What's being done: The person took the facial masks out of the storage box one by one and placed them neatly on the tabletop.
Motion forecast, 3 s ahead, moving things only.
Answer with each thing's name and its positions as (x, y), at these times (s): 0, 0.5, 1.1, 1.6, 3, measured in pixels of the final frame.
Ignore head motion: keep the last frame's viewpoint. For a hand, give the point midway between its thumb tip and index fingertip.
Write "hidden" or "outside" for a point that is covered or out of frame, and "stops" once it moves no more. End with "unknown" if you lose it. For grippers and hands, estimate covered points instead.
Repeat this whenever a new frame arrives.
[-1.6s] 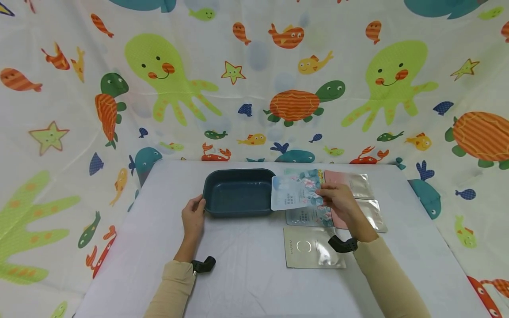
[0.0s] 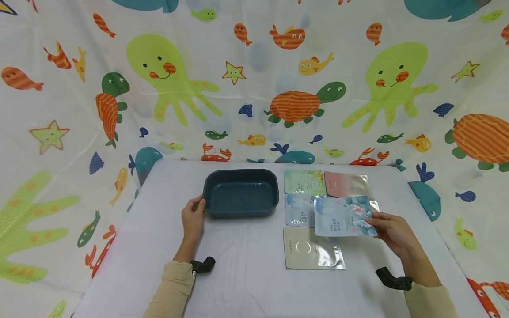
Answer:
blue floral facial mask packet: (344, 216) (356, 230) (366, 243) hidden (369, 250)
right hand: (363, 215) (373, 232) (384, 246) unknown

